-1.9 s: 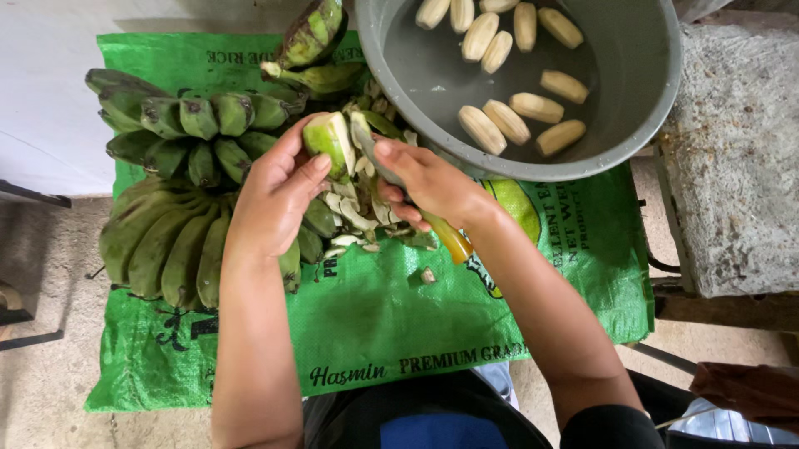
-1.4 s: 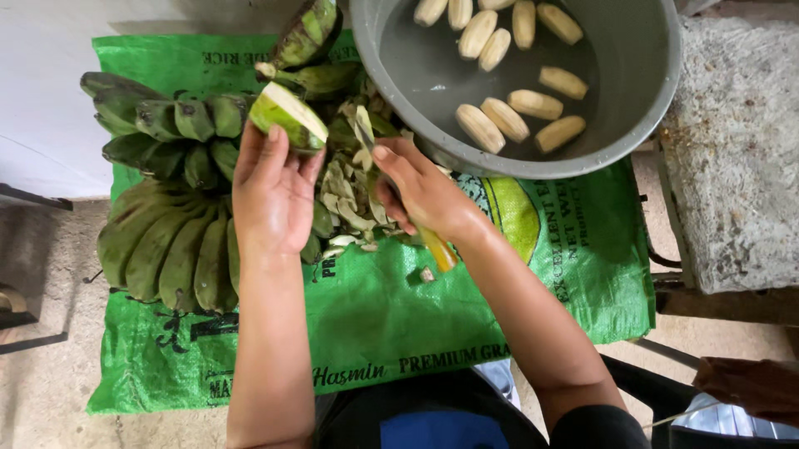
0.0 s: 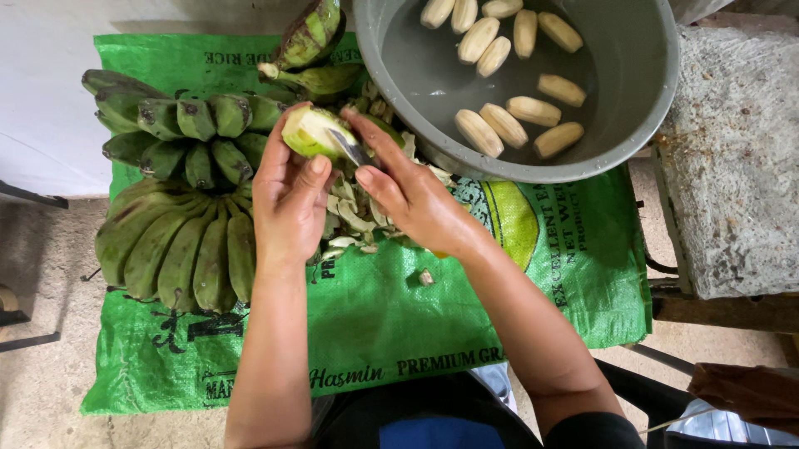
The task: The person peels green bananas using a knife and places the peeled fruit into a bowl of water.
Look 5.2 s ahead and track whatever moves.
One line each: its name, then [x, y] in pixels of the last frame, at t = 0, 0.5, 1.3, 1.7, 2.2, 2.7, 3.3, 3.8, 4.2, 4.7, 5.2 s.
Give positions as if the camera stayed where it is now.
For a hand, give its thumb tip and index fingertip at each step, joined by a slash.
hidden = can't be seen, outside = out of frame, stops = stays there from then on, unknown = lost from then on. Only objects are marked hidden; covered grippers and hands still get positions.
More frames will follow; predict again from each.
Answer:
short green banana: [317, 133] [324, 128] [315, 114] [326, 129] [335, 128] [329, 127] [329, 142] [271, 116] [298, 119] [299, 126] [295, 119]
knife with yellow handle: [390, 188] [391, 188] [392, 171] [406, 180] [402, 187] [395, 190] [407, 190] [406, 198] [374, 200] [373, 210] [372, 207]
left hand: [322, 161]/[301, 108] [331, 153]/[305, 102] [334, 123]/[318, 98] [342, 140]/[329, 113] [348, 141]/[339, 108] [346, 142]/[324, 103] [336, 147]/[322, 116] [257, 120]/[247, 104] [292, 127]/[270, 115] [298, 137]/[272, 115] [296, 127]/[281, 96]
right hand: [358, 173]/[351, 111] [365, 155]/[364, 110] [357, 139]/[355, 93] [368, 146]/[360, 119] [365, 157]/[357, 105] [365, 150]/[357, 111] [378, 135]/[352, 120] [381, 144]/[367, 121] [343, 174]/[353, 125] [356, 165]/[348, 130] [340, 187]/[345, 122]

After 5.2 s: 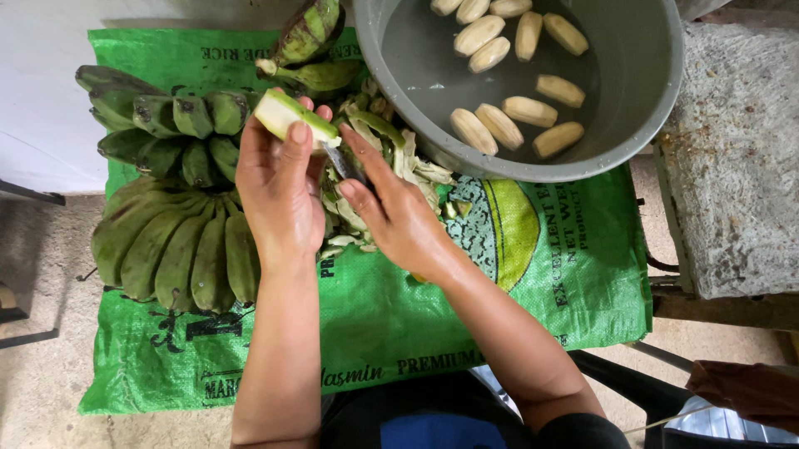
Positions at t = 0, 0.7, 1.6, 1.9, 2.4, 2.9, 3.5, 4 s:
short green banana: [296, 120] [311, 127] [328, 142] [332, 127] [329, 130] [328, 131] [326, 142] [287, 114]
knife with yellow handle: [373, 210] [387, 213] [414, 210] [396, 209] [390, 202] [407, 181] [406, 195] [402, 202]
left hand: [297, 128]/[281, 96] [309, 136]/[301, 92] [337, 156]/[327, 108] [344, 142]/[327, 100] [344, 148]/[326, 100] [337, 144]/[325, 94] [319, 148]/[307, 98] [267, 122]/[270, 88]
right hand: [341, 188]/[347, 123] [360, 186]/[359, 137] [378, 182]/[362, 154] [371, 180]/[370, 130] [356, 165]/[356, 106] [372, 145]/[355, 115] [376, 147]/[350, 128] [379, 150]/[367, 127]

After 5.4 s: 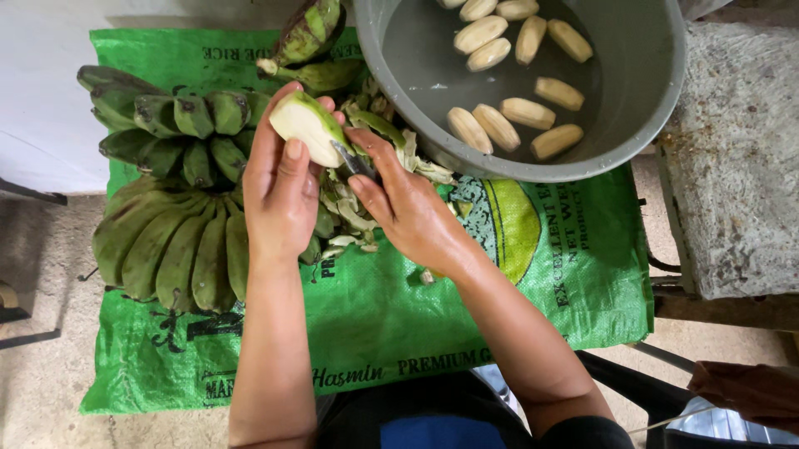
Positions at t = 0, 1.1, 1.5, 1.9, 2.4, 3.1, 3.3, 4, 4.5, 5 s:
short green banana: [308, 128] [322, 137] [325, 139] [327, 123] [324, 129] [334, 143] [338, 132] stops
knife with yellow handle: [387, 203] [401, 209] [420, 208] [391, 207] [392, 201] [416, 203] [405, 205] [386, 195] [387, 194] [384, 202]
left hand: [293, 141]/[293, 89] [328, 146]/[316, 111] [328, 148]/[329, 117] [337, 132]/[326, 105] [336, 142]/[324, 105] [344, 154]/[338, 122] [351, 143]/[335, 112] [343, 143]/[323, 107] [345, 145]/[326, 109] [342, 149]/[322, 118]
right hand: [351, 181]/[354, 126] [366, 162]/[362, 118] [375, 171]/[358, 148] [368, 171]/[375, 120] [354, 159]/[354, 106] [371, 160]/[358, 131] [373, 155]/[360, 125] [357, 170]/[361, 106] [357, 164]/[353, 106] [356, 172]/[360, 112]

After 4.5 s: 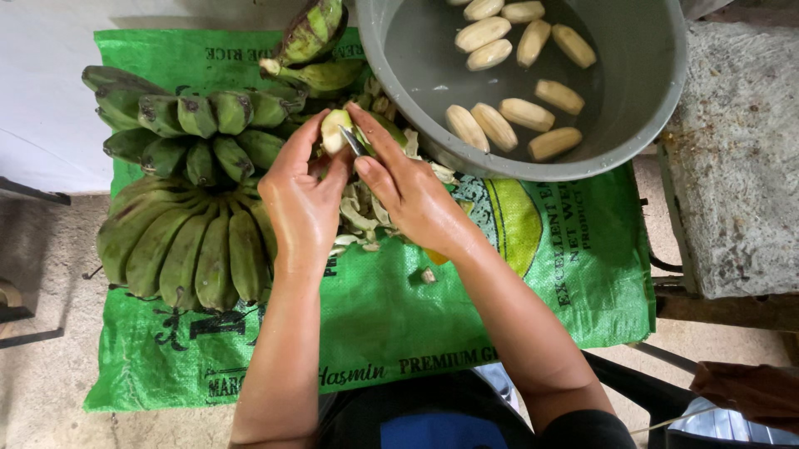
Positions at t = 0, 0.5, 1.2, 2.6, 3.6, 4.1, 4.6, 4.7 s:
short green banana: [336, 131] [339, 135] [345, 140] [326, 137] [313, 119] [323, 125] [340, 135] [339, 141]
knife with yellow handle: [391, 193] [388, 201] [393, 189] [425, 192] [385, 196] [403, 203] [412, 206] [416, 209]
left hand: [349, 145]/[330, 108] [346, 149]/[326, 117] [357, 153]/[338, 121] [319, 141]/[321, 113] [297, 122]/[306, 107] [308, 132]/[311, 104] [336, 143]/[334, 108] [339, 150]/[337, 119]
right hand: [361, 163]/[357, 106] [359, 171]/[364, 112] [362, 155]/[364, 112] [393, 135]/[359, 130] [351, 174]/[360, 118] [371, 159]/[363, 123] [379, 167]/[365, 127] [380, 171]/[361, 136]

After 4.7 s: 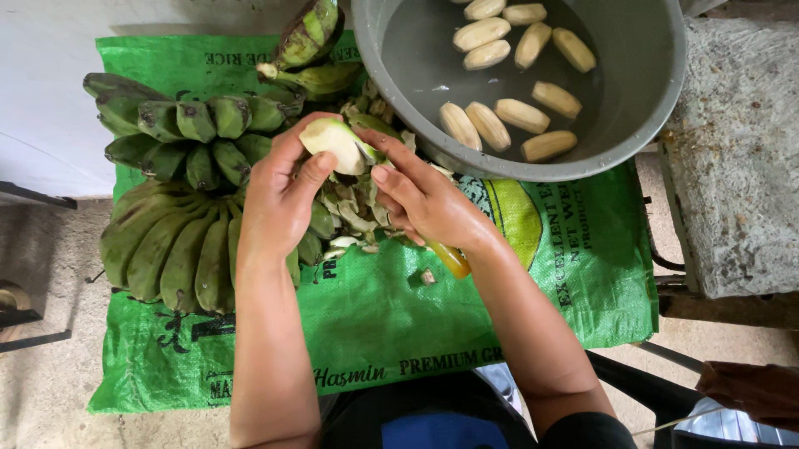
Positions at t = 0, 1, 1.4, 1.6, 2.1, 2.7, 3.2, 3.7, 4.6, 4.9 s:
short green banana: [335, 145] [328, 135] [334, 153] [327, 162] [301, 166] [322, 138] [324, 142] [319, 132] [329, 160] [332, 154]
knife with yellow handle: [412, 212] [398, 214] [426, 220] [424, 218] [411, 208] [384, 215] [386, 213] [382, 216] [421, 206] [404, 215]
left hand: [335, 154]/[333, 123] [348, 141]/[322, 112] [352, 159]/[339, 123] [344, 167]/[330, 123] [299, 164]/[301, 135] [302, 131]/[316, 124] [302, 133]/[318, 123] [303, 137]/[303, 105] [315, 154]/[329, 132] [329, 156]/[321, 118]
right hand: [376, 174]/[357, 139] [366, 172]/[362, 131] [382, 178]/[363, 152] [376, 185]/[360, 161] [370, 166]/[374, 131] [347, 195]/[362, 135] [357, 190]/[358, 134] [357, 190]/[363, 134] [390, 175]/[379, 136] [369, 191]/[376, 131]

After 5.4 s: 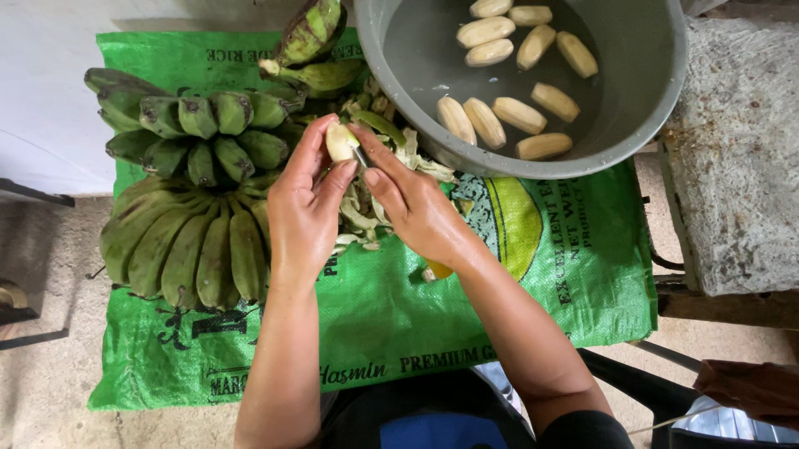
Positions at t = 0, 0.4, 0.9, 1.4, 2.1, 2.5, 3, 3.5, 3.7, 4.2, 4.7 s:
short green banana: [341, 143] [328, 153] [309, 141] [311, 154] [340, 168] [341, 168] [350, 165] [378, 112] [390, 91] [418, 37] [418, 37]
knife with yellow handle: [398, 210] [416, 211] [393, 207] [388, 215] [392, 203] [399, 202] [416, 197] [539, 119] stops
left hand: [351, 166]/[329, 119] [318, 159]/[312, 111] [283, 143]/[296, 119] [287, 147]/[304, 114] [316, 164]/[333, 136] [320, 161]/[335, 136] [335, 158]/[343, 128] [481, 71]/[472, 59] [459, 69]/[462, 58] [461, 99]/[469, 100] outside
right hand: [359, 168]/[352, 112] [392, 157]/[379, 132] [364, 186]/[380, 129] [362, 203]/[378, 153] [359, 192]/[378, 136] [364, 187]/[381, 122] [381, 163]/[378, 124] [574, 49]/[542, 47] [572, 53]/[541, 46] stops

